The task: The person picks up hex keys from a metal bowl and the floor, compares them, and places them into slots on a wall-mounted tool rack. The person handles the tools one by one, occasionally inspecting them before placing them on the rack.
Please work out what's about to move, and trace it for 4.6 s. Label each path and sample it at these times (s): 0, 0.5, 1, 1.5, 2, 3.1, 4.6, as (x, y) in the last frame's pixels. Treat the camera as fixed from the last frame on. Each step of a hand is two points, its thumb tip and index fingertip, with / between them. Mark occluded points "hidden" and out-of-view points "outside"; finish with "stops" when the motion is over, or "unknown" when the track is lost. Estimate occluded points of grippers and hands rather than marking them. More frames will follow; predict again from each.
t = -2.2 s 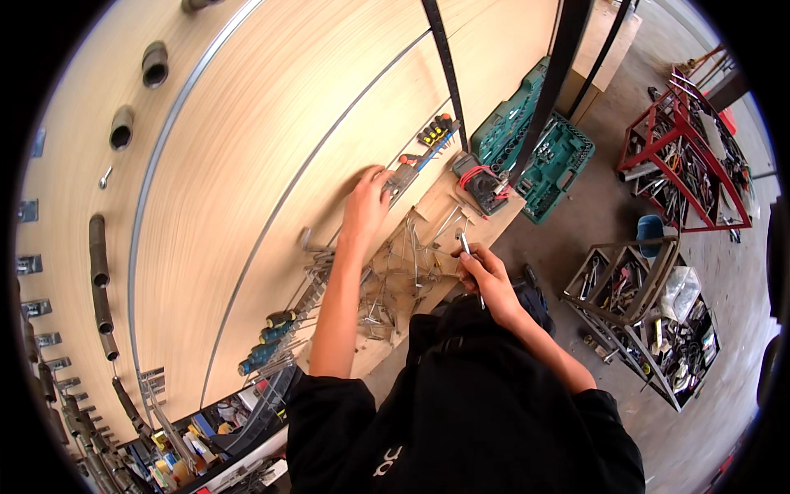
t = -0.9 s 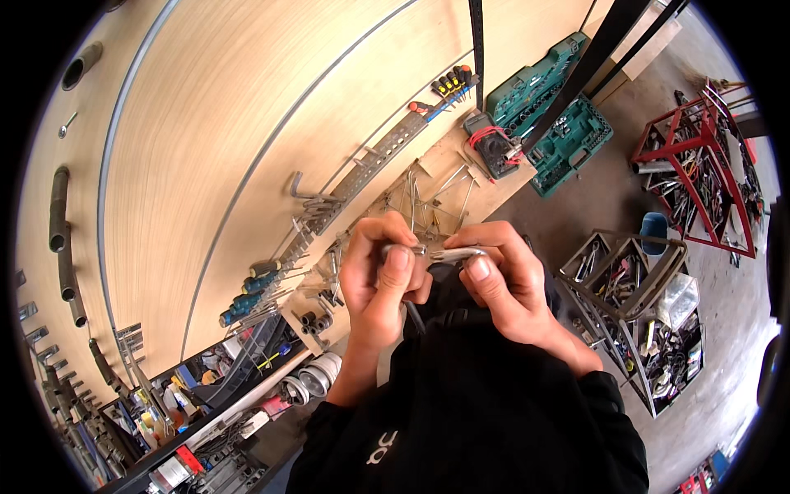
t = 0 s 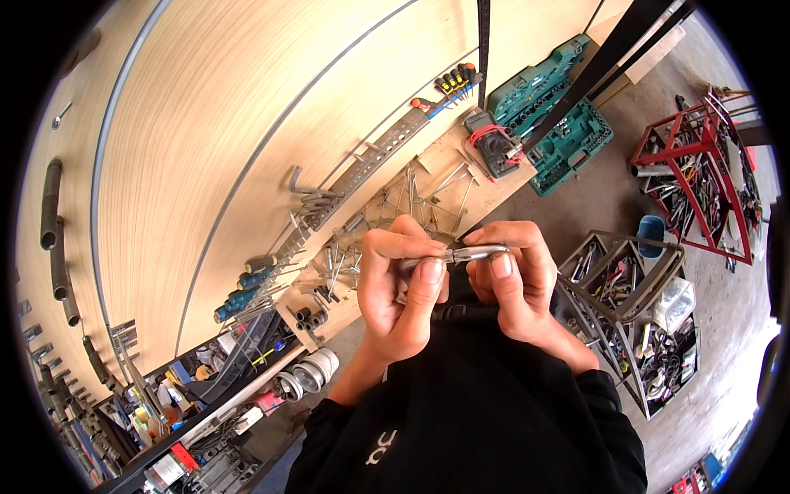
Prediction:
silver hex key: (479, 252) (472, 253) (513, 220) (522, 213) (546, 214) (540, 209) hidden
silver hex key: (417, 262) (421, 263) (403, 222) (366, 140) (378, 143) (380, 146) (356, 155)
left hand: (435, 262)/(429, 249) (417, 266)/(414, 242) (404, 226)/(403, 207) (353, 142)/(371, 128) (364, 141)/(387, 128) (367, 142)/(385, 134) (384, 313)/(380, 301)
right hand: (492, 263)/(475, 239) (483, 264)/(466, 241) (517, 197)/(512, 182) (528, 212)/(520, 202) (548, 218)/(542, 206) (544, 214)/(537, 203) (392, 93)/(394, 93)

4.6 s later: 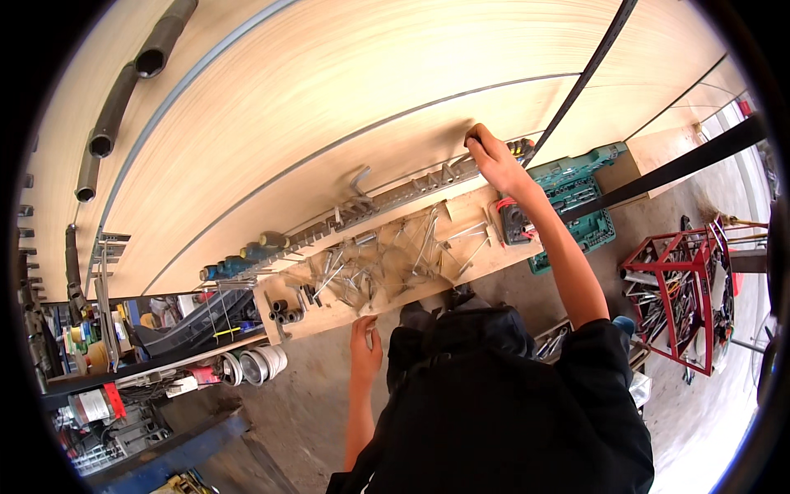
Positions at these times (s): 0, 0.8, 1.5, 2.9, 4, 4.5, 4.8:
left hand: (374, 330)/(375, 317) (371, 335)/(366, 322) (370, 334)/(366, 320) (401, 262)/(406, 248) (347, 335)/(344, 334) (390, 372)/(394, 367) (407, 401)/(410, 398)
right hand: (471, 141)/(470, 141) (455, 159)/(448, 150) (467, 178)/(464, 162) (494, 380)/(492, 380) (412, 420)/(412, 416) (372, 448)/(372, 444) (345, 447)/(342, 443)

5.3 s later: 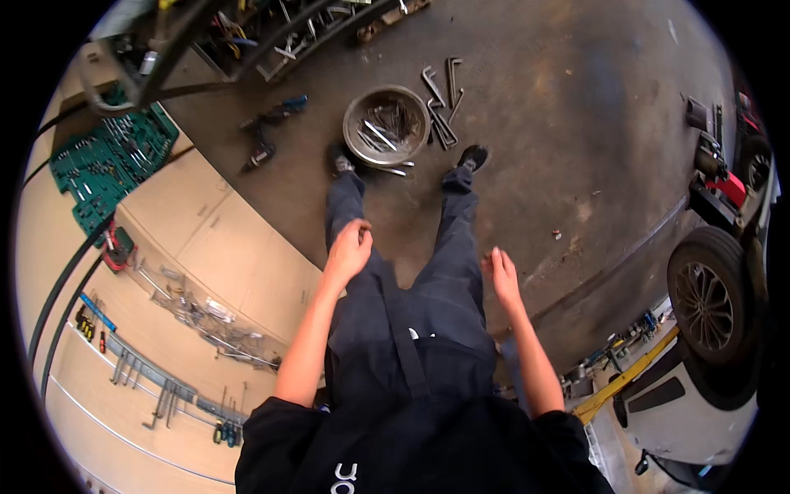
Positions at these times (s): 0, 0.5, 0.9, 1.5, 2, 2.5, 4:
large silver hex key: (439, 121) (439, 121) (439, 121) (431, 119) (433, 115) (435, 99) (410, 232)
left hand: (367, 231)/(366, 225) (420, 183)/(418, 180) (419, 171)/(416, 168) (426, 166)/(423, 164) (427, 162)/(425, 159) (423, 158)/(421, 156) (389, 170)/(402, 183)
right hand: (494, 249)/(486, 257) (471, 173)/(475, 174) (444, 148)/(450, 142) (435, 138)/(438, 136) (434, 136)/(437, 133) (450, 114)/(456, 109) (439, 292)/(453, 293)

